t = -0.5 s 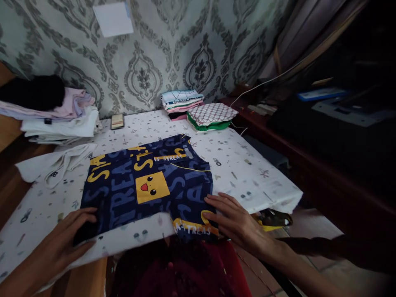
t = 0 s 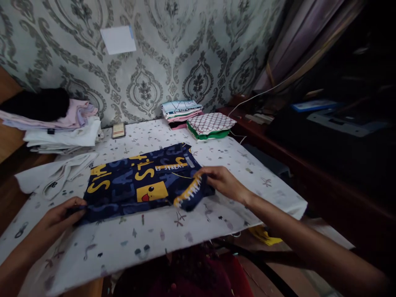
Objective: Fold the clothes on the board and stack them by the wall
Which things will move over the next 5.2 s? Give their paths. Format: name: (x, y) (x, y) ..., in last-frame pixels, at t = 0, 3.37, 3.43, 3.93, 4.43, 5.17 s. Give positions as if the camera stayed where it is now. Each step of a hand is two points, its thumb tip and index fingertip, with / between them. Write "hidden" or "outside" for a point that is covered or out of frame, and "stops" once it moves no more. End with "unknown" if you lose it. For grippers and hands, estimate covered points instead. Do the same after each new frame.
left hand: (89, 210)/(87, 209) (94, 201)/(93, 197) (93, 201)/(92, 197) (87, 202)/(86, 198) (146, 212)/(147, 186) (117, 214)/(116, 190)
right hand: (197, 177)/(194, 181) (209, 187)/(210, 189) (209, 187)/(210, 189) (206, 183)/(210, 185) (164, 185)/(161, 171) (165, 185)/(164, 170)

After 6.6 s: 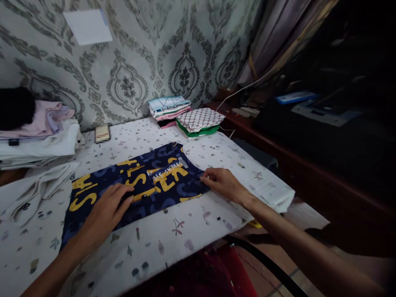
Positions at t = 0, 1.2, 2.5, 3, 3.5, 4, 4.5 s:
navy shirt with yellow lettering: (135, 190) (135, 189) (137, 191) (148, 185) (148, 185) (148, 185) (143, 187)
left hand: (133, 195)/(134, 192) (169, 154)/(175, 150) (173, 156)/(177, 155) (126, 168)/(127, 158) (118, 194)/(113, 178) (68, 174)/(72, 184) (77, 177)/(71, 177)
right hand: (200, 176)/(203, 183) (177, 158)/(180, 158) (174, 147)/(168, 145) (170, 159)/(168, 147) (171, 159)/(167, 148) (168, 156)/(163, 151) (167, 160)/(164, 150)

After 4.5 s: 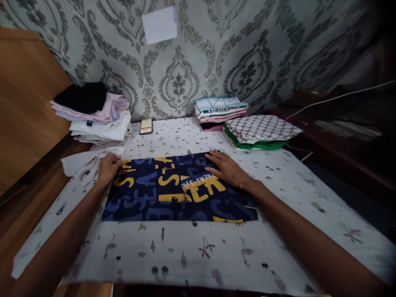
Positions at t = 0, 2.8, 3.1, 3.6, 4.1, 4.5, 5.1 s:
left hand: (123, 161)/(119, 160) (110, 207)/(109, 196) (106, 206)/(106, 195) (111, 171)/(112, 168) (122, 163)/(118, 165) (124, 165)/(120, 164) (138, 151)/(141, 145)
right hand: (206, 168)/(204, 155) (223, 186)/(224, 190) (216, 184)/(223, 189) (147, 218)/(147, 221) (106, 224)/(106, 218) (111, 219)/(108, 215) (138, 210)/(138, 205)

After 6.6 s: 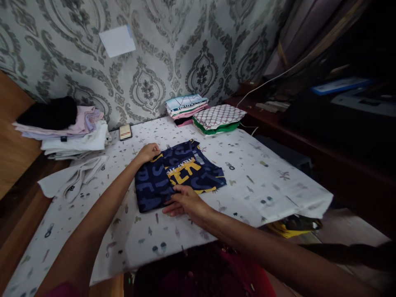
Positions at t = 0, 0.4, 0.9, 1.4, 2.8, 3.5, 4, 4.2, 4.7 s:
left hand: (160, 152)/(159, 152) (151, 169)/(155, 166) (164, 198)/(161, 196) (164, 198)/(165, 198) (133, 158)/(136, 157) (136, 154)/(137, 154) (142, 210)/(143, 213) (144, 225)/(154, 215) (140, 228)/(151, 207)
right hand: (170, 197)/(168, 190) (178, 196)/(176, 189) (175, 198)/(171, 190) (172, 188)/(172, 186) unknown

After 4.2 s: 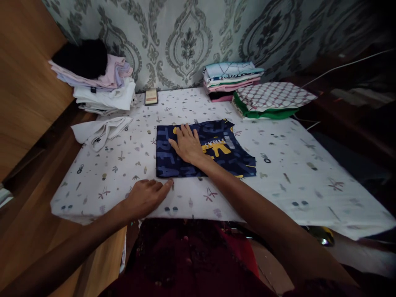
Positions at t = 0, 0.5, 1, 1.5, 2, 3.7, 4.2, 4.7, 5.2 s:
navy shirt with yellow lettering: (199, 151) (199, 151) (199, 151) (199, 151) (198, 151) (222, 151) (225, 150) stops
left hand: (160, 188)/(171, 182) (156, 189)/(169, 175) (150, 190)/(159, 176) (149, 182)/(149, 182) (162, 145)/(156, 144) (245, 118)/(239, 126) (247, 134)/(246, 133) (245, 156)/(256, 153) (244, 162)/(253, 159)
right hand: (169, 139)/(176, 129) (163, 146)/(171, 134) unknown

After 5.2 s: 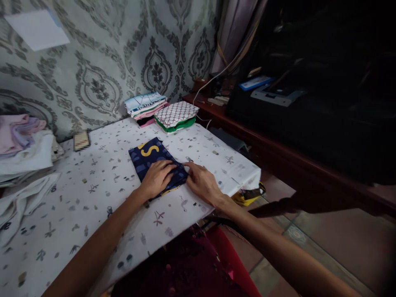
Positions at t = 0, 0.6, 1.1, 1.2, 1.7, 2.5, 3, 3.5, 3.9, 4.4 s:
left hand: (173, 174)/(178, 168) (168, 178)/(174, 175) (133, 146)/(136, 143) (134, 146)/(138, 143) (129, 156)/(132, 153) (148, 213)/(157, 204) (150, 158)/(149, 149) (151, 157)/(160, 150) (157, 152)/(159, 143) (153, 140)/(155, 133)
right hand: (192, 176)/(183, 165) (147, 152)/(146, 146) (145, 154)/(146, 145) (145, 153)/(145, 146) (144, 155)/(145, 147) (145, 154)/(146, 146) (149, 151)/(146, 151) (150, 183)/(146, 167) (146, 206)/(137, 189) (147, 207)/(137, 189)

